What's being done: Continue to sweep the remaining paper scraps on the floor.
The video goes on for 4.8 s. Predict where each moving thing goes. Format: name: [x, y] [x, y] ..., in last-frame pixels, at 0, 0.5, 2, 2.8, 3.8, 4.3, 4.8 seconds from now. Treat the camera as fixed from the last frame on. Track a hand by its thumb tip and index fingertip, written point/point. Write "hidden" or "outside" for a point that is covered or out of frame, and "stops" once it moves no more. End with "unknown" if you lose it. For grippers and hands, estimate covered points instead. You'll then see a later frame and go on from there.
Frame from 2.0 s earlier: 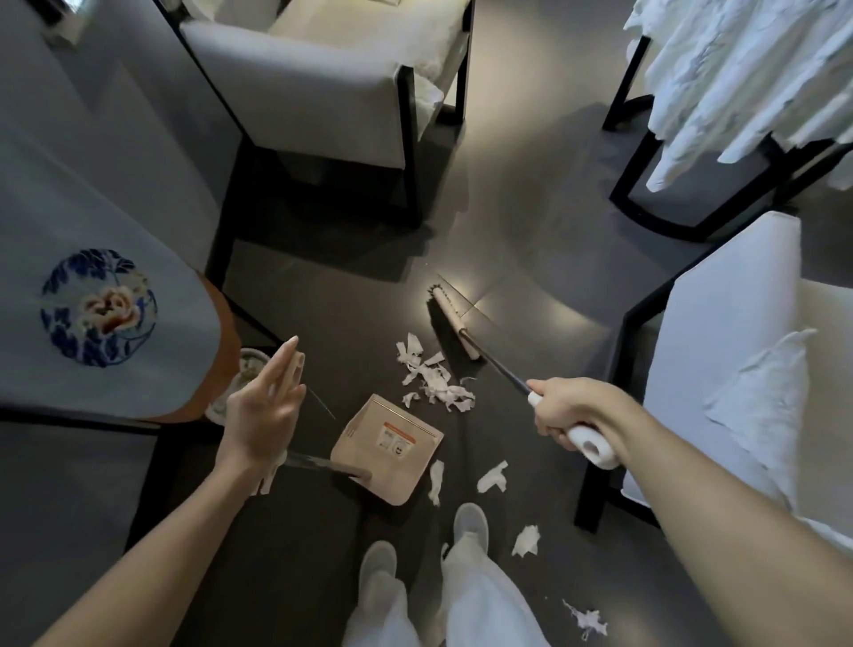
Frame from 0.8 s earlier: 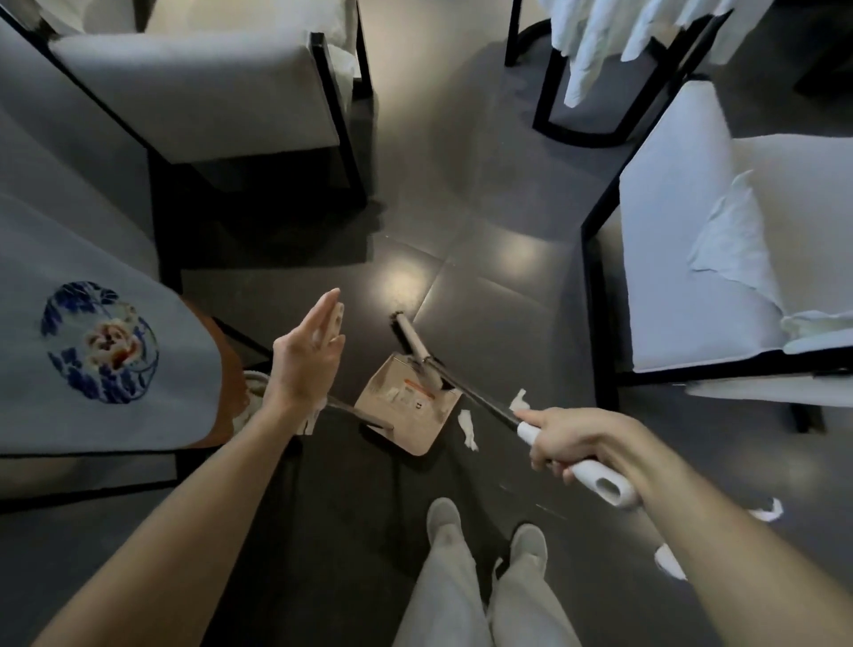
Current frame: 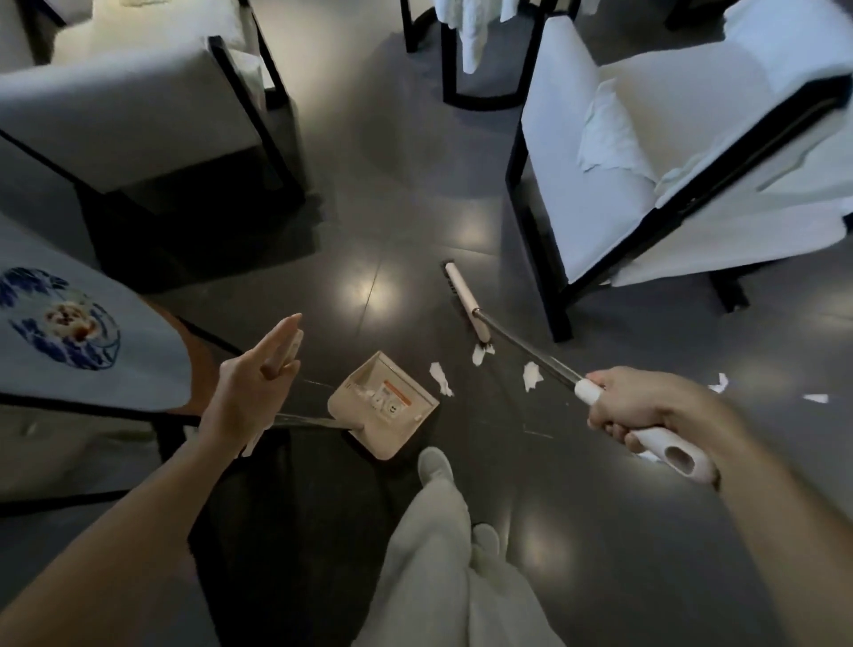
broom with metal handle: [540, 356] [477, 443] [532, 493] [775, 532] outside outside outside
beige long-handled dustpan: [381, 407] [369, 424] [485, 414] [632, 402] [732, 382] outside outside
bent paper scrap: [481, 352] [449, 389] hidden hidden hidden hidden hidden
rectangular paper scrap: [649, 456] [649, 456] [649, 456] [650, 452] [606, 398] [669, 397] hidden
twisted paper strip: [720, 384] [720, 384] [720, 384] [720, 384] outside outside outside
left hand: [290, 368]/[293, 313] [305, 354]/[312, 308] [490, 304]/[519, 271] [639, 314]/[683, 290] [759, 300]/[810, 277] outside outside
right hand: [600, 426]/[579, 410] [520, 529]/[508, 472] [532, 603]/[555, 537] [741, 629]/[757, 587] outside outside outside

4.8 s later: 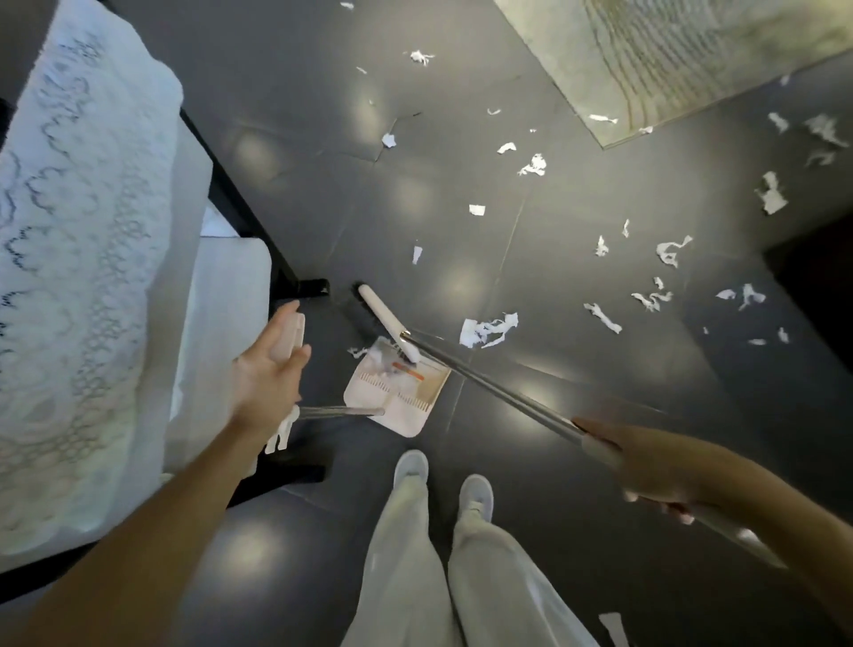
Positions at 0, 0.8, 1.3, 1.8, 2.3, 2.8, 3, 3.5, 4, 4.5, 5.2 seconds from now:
broom with metal handle: [513, 399] [549, 341] [476, 353] [460, 287] [377, 338] [352, 332] [382, 328] [434, 299] [398, 325] [471, 146] [450, 130]
beige long-handled dustpan: [396, 388] [424, 357] [401, 327] [359, 332] [323, 365] [321, 372] [323, 376] [323, 373] [316, 338] [365, 208] [379, 140]
twisted paper strip: [360, 352] [415, 309] [386, 283] [341, 295] [301, 325] [316, 323] [322, 322] [337, 319] hidden hidden hidden
large torn paper scrap: [488, 331] [487, 331] [434, 354] [411, 362] hidden hidden hidden hidden hidden hidden hidden
left hand: [300, 340]/[295, 300] [375, 297]/[386, 255] [372, 262]/[372, 220] [302, 285]/[290, 249] [264, 337]/[257, 296] [266, 345]/[256, 303] [269, 349]/[261, 307] [261, 349]/[247, 305] [272, 287]/[258, 245] [304, 162]/[293, 125] [316, 103]/[321, 67]
right hand: [603, 468]/[565, 411] [585, 409]/[574, 390] [519, 425]/[506, 379] [512, 337]/[492, 323] [425, 380]/[404, 352] [391, 370]/[381, 363] [432, 368]/[413, 352] [490, 341]/[472, 306] [473, 355]/[439, 325] [530, 180]/[507, 164] [489, 156]/[471, 155]

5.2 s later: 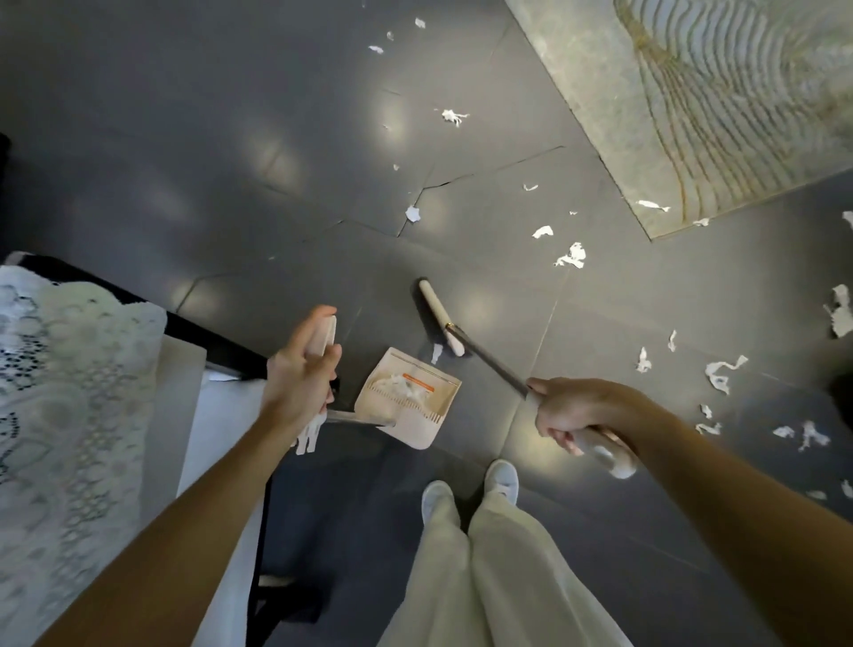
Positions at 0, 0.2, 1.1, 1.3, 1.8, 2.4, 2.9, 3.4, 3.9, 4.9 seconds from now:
broom with metal handle: [496, 365] [483, 402] [717, 175] [684, 183] [675, 129] [613, 105] [681, 108] outside [838, 142] outside
beige long-handled dustpan: [407, 399] [408, 396] [602, 182] [609, 161] [592, 126] [569, 80] [608, 53] [741, 66] [790, 68] [815, 79]
thin paper scrap: [652, 204] [652, 204] [652, 204] [652, 204] [652, 204] [652, 204] [652, 204] [777, 53] [785, 72] hidden
left hand: [329, 343]/[338, 309] [348, 330]/[354, 293] [562, 118]/[573, 91] [584, 96]/[601, 63] [557, 74]/[577, 35] [546, 23]/outside [589, 8]/outside [734, 10]/outside outside [828, 23]/outside
right hand: [548, 432]/[521, 393] [549, 462]/[520, 433] [756, 226]/[744, 220] [726, 236]/[703, 226] [754, 157]/[713, 146] [637, 147]/[625, 141] [781, 137]/[726, 122] outside outside/[852, 178] outside

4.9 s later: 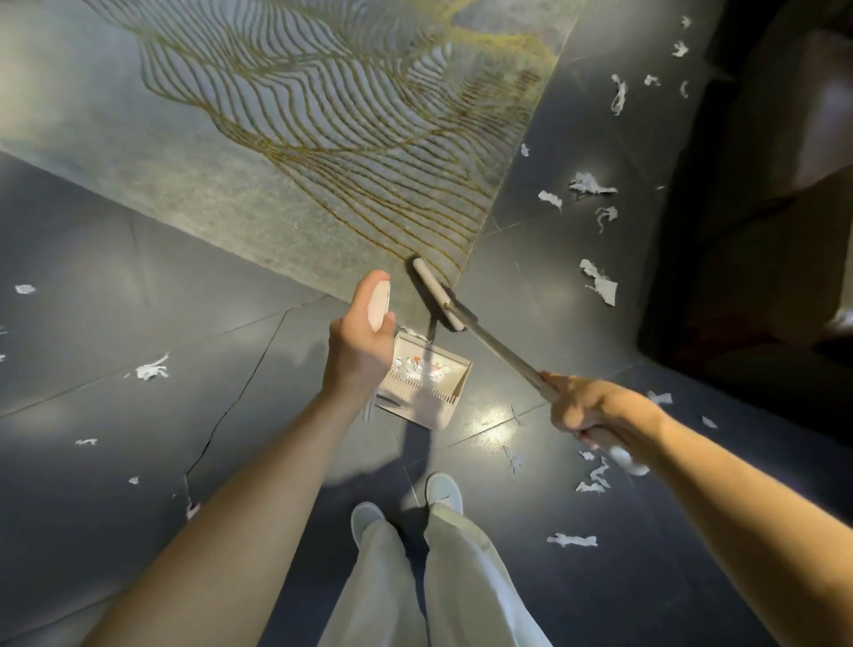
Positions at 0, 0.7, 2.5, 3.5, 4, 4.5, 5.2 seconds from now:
broom with metal handle: [507, 355] [494, 400] outside outside outside outside outside
beige long-handled dustpan: [421, 380] [375, 432] outside outside outside outside outside
frayed paper scrap: [152, 370] [152, 370] [152, 370] outside hidden hidden hidden
left hand: [383, 313]/[383, 277] [312, 381]/[306, 341] outside outside outside outside outside
right hand: [566, 418]/[539, 381] [618, 467]/[544, 402] outside/[69, 634] outside outside outside outside

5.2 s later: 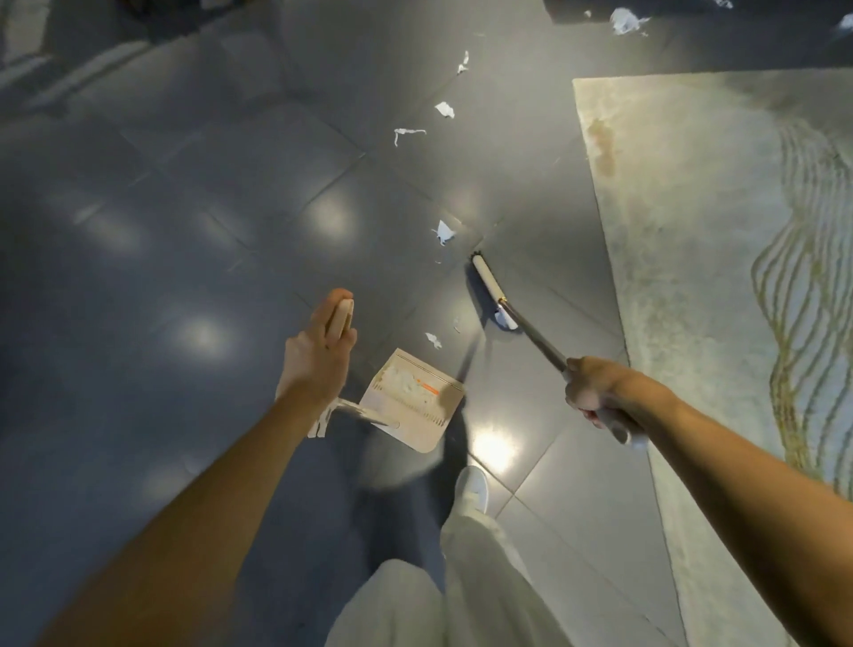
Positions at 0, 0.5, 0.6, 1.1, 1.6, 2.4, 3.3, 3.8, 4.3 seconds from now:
broom with metal handle: [540, 341] [471, 316] [466, 290] [490, 134] [494, 100] outside outside outside outside
beige long-handled dustpan: [411, 402] [396, 324] [389, 305] [407, 193] [433, 141] outside outside outside outside
pointed paper scrap: [444, 232] [444, 232] [444, 232] [445, 130] hidden hidden hidden hidden hidden
thin bent paper strip: [408, 133] [408, 133] [408, 133] [408, 133] [408, 133] [408, 133] outside hidden hidden
left hand: [346, 325]/[347, 299] [361, 248]/[369, 225] [353, 231]/[360, 204] [365, 132]/[359, 112] [376, 78]/[373, 57] outside outside outside outside
right hand: [575, 395]/[563, 381] [544, 362]/[513, 344] [536, 340]/[505, 313] [527, 169]/[518, 173] [550, 123]/[539, 115] outside outside outside outside

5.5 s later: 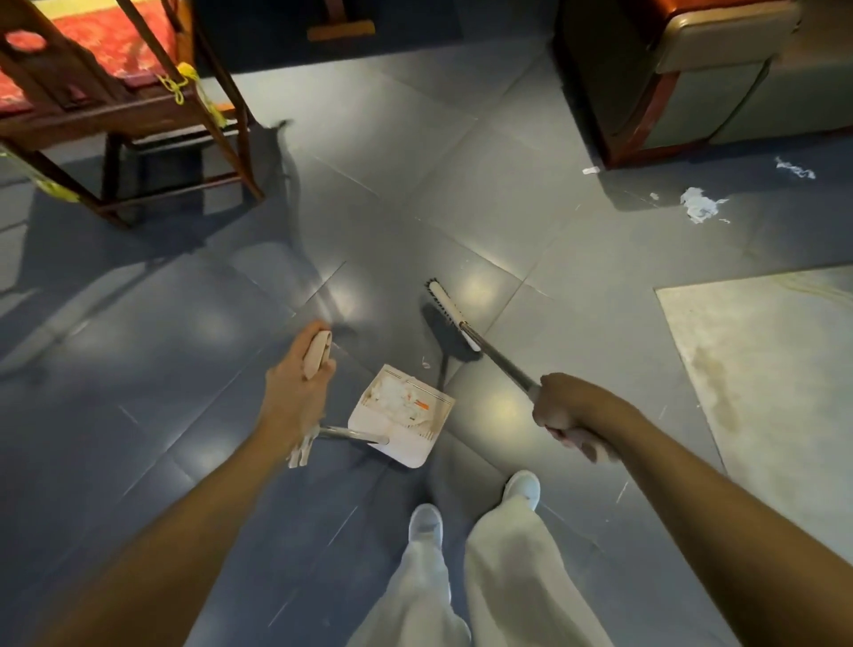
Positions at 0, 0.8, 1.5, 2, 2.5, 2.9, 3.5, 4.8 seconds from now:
broom with metal handle: [504, 363] [529, 420] outside [821, 457] [743, 484] [686, 555] outside [446, 389]
beige long-handled dustpan: [399, 416] [433, 386] [706, 399] [750, 387] [689, 386] [595, 407] [435, 492] [395, 325]
left hand: [325, 354]/[334, 330] [385, 323]/[398, 301] [682, 313]/[698, 291] [747, 297]/[774, 281] [711, 305]/[737, 290] [614, 326]/[644, 321] [462, 400]/[491, 395] [385, 251]/[398, 237]
right hand: [546, 418]/[542, 427] [610, 519]/[574, 465] outside outside/[828, 520] [765, 600]/[751, 537] outside/[675, 621] outside [432, 471]/[439, 438]

